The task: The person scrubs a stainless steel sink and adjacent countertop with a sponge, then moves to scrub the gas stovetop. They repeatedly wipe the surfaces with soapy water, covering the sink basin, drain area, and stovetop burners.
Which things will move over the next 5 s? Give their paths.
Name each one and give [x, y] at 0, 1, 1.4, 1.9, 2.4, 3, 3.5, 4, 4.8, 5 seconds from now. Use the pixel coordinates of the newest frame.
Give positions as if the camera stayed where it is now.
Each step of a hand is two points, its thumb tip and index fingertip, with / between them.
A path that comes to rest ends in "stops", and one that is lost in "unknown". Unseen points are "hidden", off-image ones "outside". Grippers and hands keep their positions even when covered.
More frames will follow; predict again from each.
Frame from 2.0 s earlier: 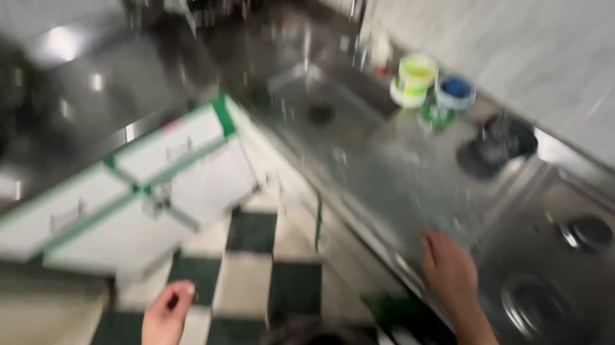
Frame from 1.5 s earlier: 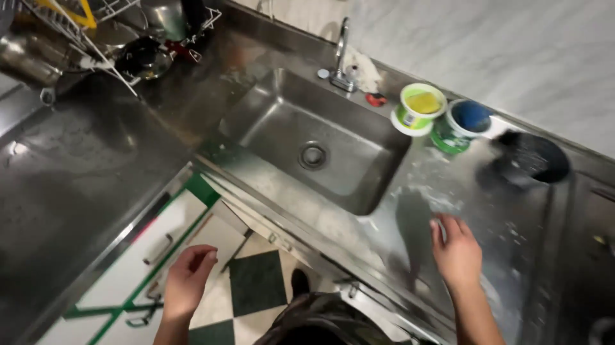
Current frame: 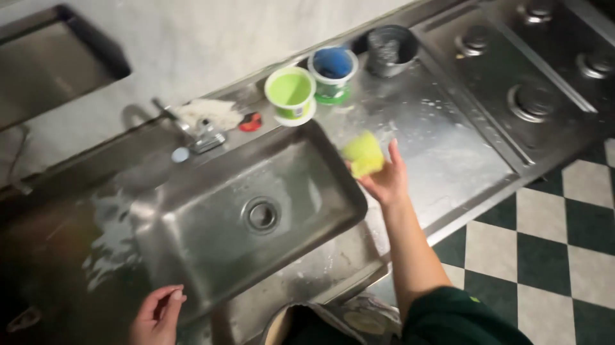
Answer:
yellow sponge: [363, 154] [314, 163] [463, 111] [449, 100] [435, 89] [373, 144] [409, 124] [446, 102] [331, 88] [342, 83]
green and white tub holding a blue scouring pad: [332, 73] [332, 73] [332, 73] [332, 73] [332, 73] [332, 73] [332, 73] [332, 73] [365, 108] [368, 111]
dark bowl holding steel wool: [390, 50] [390, 50] [390, 50] [390, 50] [402, 41] [444, 1] [438, 35] [409, 54] stops
left hand: [179, 294]/[179, 289] [225, 281]/[223, 276] [284, 237]/[281, 234] [396, 85]/[381, 91] [395, 51]/[394, 64] [426, 13]/[427, 23] [424, 41]/[424, 50] [398, 88]/[382, 76] [376, 127]/[370, 124] [377, 133]/[372, 130]
right hand: [388, 145]/[365, 138] [322, 169]/[319, 154] [465, 115]/[467, 104] [337, 171]/[331, 166] [446, 93]/[448, 77] [390, 141]/[380, 127] [400, 92]/[395, 90] [449, 105]/[449, 94] [344, 95]/[333, 85] [355, 91]/[345, 80]

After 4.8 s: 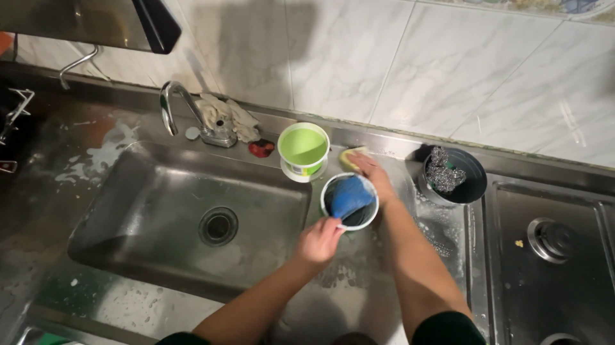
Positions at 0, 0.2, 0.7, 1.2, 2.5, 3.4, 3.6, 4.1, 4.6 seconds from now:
yellow sponge: [353, 156] [366, 158] [363, 156] [360, 154] [342, 189] [262, 238] [358, 262] [295, 255] outside
lime green dish soap tub: [304, 150] [304, 150] [304, 150] [312, 152] [292, 141] [293, 165] stops
green and white tub holding a blue scouring pad: [349, 202] [345, 208] [403, 177] [395, 190] stops
left hand: [342, 230]/[338, 222] [337, 237]/[333, 230] [399, 214]/[400, 192] [303, 153]/[288, 164] [276, 145]/[281, 144] [262, 158]/[262, 157] [231, 167]/[232, 165] [185, 212]/[185, 208] [102, 260]/[102, 259]
right hand: [355, 172]/[350, 156] [368, 176]/[364, 159] [366, 250]/[373, 228] [353, 168]/[365, 148] [341, 206]/[339, 190] [276, 261]/[270, 236] [355, 287]/[370, 268] [299, 270]/[299, 253] outside

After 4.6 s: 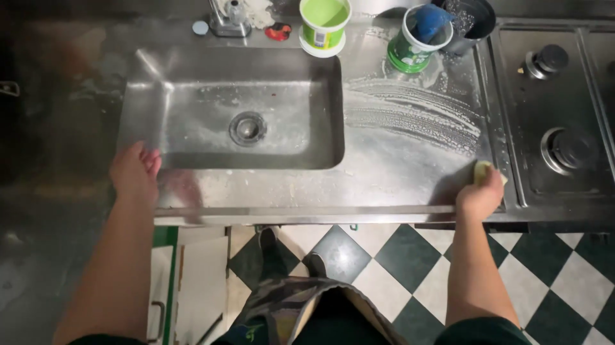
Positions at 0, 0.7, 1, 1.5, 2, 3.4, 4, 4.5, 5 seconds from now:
yellow sponge: [485, 172] [347, 122] [435, 179] [179, 156] [118, 134] [3, 253] [135, 109] outside outside
left hand: [139, 145]/[138, 146] [86, 156]/[90, 153] [73, 177]/[74, 173] outside outside outside outside outside outside
right hand: [479, 180]/[489, 162] [349, 145]/[358, 120] [434, 192]/[439, 181] [195, 165]/[183, 155] [124, 143]/[122, 140] [38, 267]/outside [159, 123]/[141, 114] outside outside

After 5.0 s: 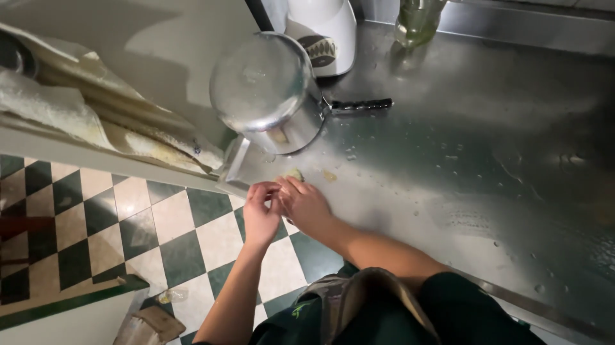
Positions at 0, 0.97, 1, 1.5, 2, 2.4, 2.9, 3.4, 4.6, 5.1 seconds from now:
yellow sponge: [294, 176] [337, 179] [332, 179] [359, 180] [350, 210] [326, 185] [347, 213] [514, 51] [522, 32] outside
left hand: [277, 194]/[277, 188] [280, 196]/[285, 190] [281, 196]/[285, 191] [277, 200]/[282, 194] [279, 193]/[284, 187] [281, 188]/[288, 181] [275, 182]/[281, 175] [355, 114]/[362, 109] [450, 3]/[454, 0] [503, 6]/[505, 6]
right hand: [281, 207]/[280, 193] [349, 201]/[335, 190] [343, 200]/[328, 189] [359, 202]/[347, 193] [363, 229]/[346, 218] [329, 202]/[317, 189] [359, 234]/[344, 229] [505, 73]/[509, 50] [505, 58]/[519, 28] outside

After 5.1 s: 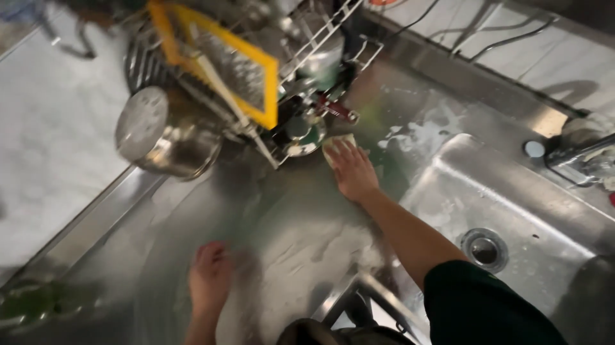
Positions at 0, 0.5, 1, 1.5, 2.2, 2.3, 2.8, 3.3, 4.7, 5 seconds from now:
yellow sponge: [338, 147] [438, 118] [396, 99] [445, 72] [553, 176] [577, 193] [546, 297] [435, 221] [558, 250] outside
left hand: [222, 253]/[222, 245] [362, 123]/[368, 116] [366, 102]/[369, 97] [354, 134]/[361, 118] [381, 192]/[385, 183] [387, 194]/[391, 183] [378, 224]/[382, 213] [396, 236]/[397, 224] [414, 236]/[416, 224] [404, 234]/[407, 224]
right hand: [336, 170]/[327, 147] [427, 133]/[430, 123] [391, 119]/[387, 99] [433, 82]/[436, 69] [542, 192]/[540, 176] [566, 206]/[567, 192] [549, 304]/[547, 298] [439, 238]/[438, 226] [549, 251]/[562, 252] outside

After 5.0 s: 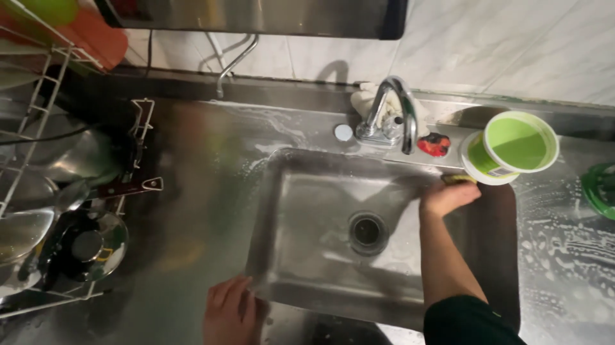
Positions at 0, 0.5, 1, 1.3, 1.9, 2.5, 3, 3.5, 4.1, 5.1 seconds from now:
yellow sponge: [458, 179] [303, 159] [422, 182] [521, 128] [491, 123] [406, 262] [291, 201] [433, 180] [286, 166] [277, 166]
left hand: [250, 292]/[248, 279] [235, 292]/[239, 281] [244, 290]/[241, 278] [272, 283]/[267, 270] [291, 294]/[287, 280] [267, 267]/[248, 247] [247, 254]/[234, 227] [228, 253]/[216, 225] [229, 250]/[219, 222] [236, 249]/[225, 223]
right hand: [445, 185]/[461, 180] [306, 167]/[304, 161] [420, 189]/[425, 181] [511, 139]/[521, 132] [459, 132]/[491, 130] [407, 265]/[403, 260] [292, 211]/[292, 202] [430, 182]/[440, 178] [289, 174]/[286, 168] [277, 177]/[274, 165]

